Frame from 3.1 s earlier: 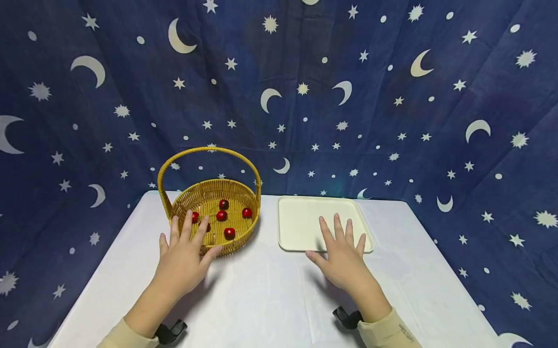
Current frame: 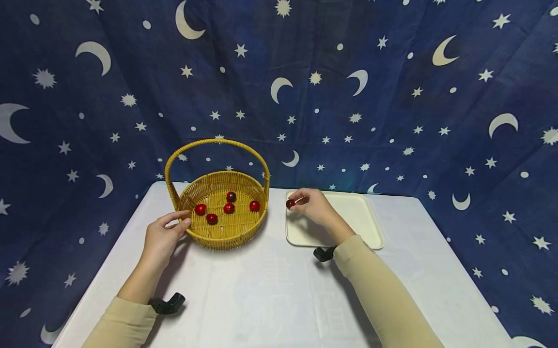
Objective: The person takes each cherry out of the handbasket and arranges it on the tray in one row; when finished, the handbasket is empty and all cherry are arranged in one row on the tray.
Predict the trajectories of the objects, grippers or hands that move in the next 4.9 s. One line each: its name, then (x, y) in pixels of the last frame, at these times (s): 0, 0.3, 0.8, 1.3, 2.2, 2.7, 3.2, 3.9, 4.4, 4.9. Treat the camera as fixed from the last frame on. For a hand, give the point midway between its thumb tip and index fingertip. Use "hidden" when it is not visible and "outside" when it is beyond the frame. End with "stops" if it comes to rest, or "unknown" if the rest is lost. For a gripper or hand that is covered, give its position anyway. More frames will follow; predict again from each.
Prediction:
red cherry: (229, 208) (229, 208) (229, 208) (229, 208) (229, 208) (229, 208) (228, 214) (225, 213) (283, 214) (306, 208)
right hand: (291, 206) (292, 205) (291, 209) (294, 207) (236, 212) (225, 204) (227, 215) (224, 215) (283, 215) (307, 209)

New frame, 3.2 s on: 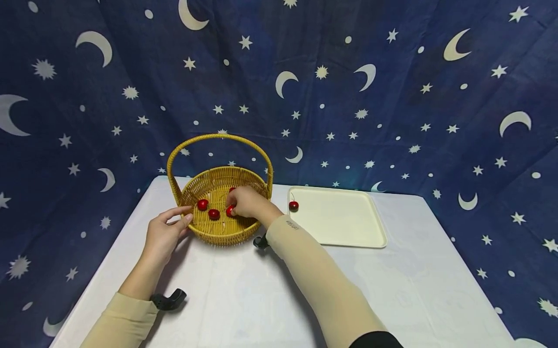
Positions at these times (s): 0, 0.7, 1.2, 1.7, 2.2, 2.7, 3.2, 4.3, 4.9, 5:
red cherry: (230, 211) (228, 210) (286, 211) (309, 205) stops
red cherry: (214, 215) (214, 215) (214, 215) (214, 215) (214, 215) (214, 215) (214, 215) (215, 221) (228, 210) (237, 212)
right hand: (230, 211) (227, 211) (286, 212) (310, 207) (308, 204) (296, 196) (229, 207) (213, 222) (228, 213) (237, 214)

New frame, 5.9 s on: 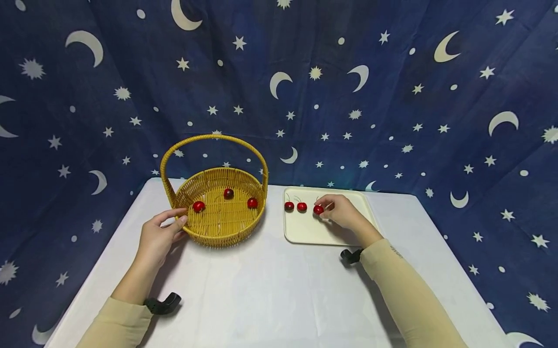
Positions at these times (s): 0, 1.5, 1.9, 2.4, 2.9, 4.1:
red cherry: (252, 203) (252, 203) (245, 206) (236, 210) (227, 214) (262, 218)
right hand: (320, 211) (260, 207) (233, 196) (231, 197) (228, 213) (262, 221)

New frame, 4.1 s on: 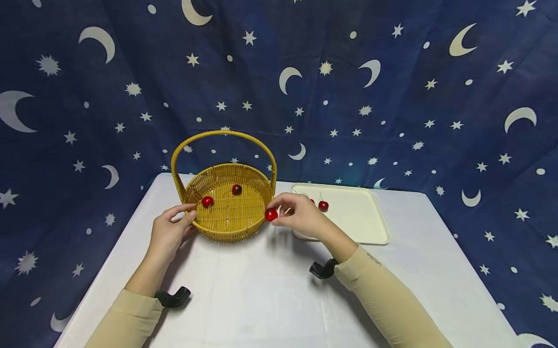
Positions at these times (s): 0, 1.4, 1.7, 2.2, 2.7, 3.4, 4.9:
red cherry: (271, 215) (338, 206) stops
dark red cherry: (236, 189) (236, 189) (236, 189) (236, 189) (236, 189) (236, 189) (237, 201)
right hand: (271, 218) (339, 207) (338, 208) (332, 202) (284, 209) (233, 191) (235, 205)

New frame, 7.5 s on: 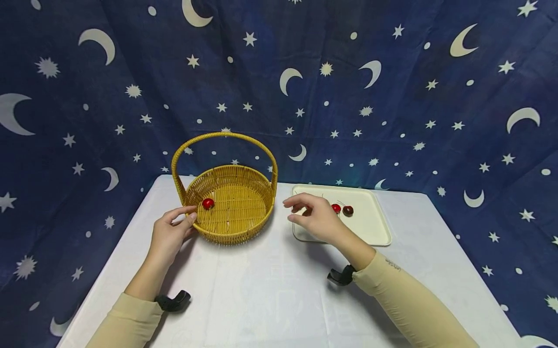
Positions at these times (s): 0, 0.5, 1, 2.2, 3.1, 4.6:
red cherry: (208, 204) (208, 204) (208, 204) (219, 218) (315, 218) (361, 211)
right hand: (287, 211) (227, 194) (210, 200) (217, 221) (315, 219) (362, 209)

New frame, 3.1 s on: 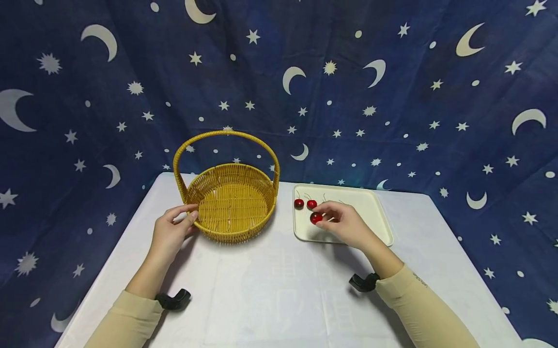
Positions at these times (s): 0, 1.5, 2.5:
red cherry: (316, 217) (363, 211) (361, 209)
right hand: (316, 219) (364, 210) (370, 208)

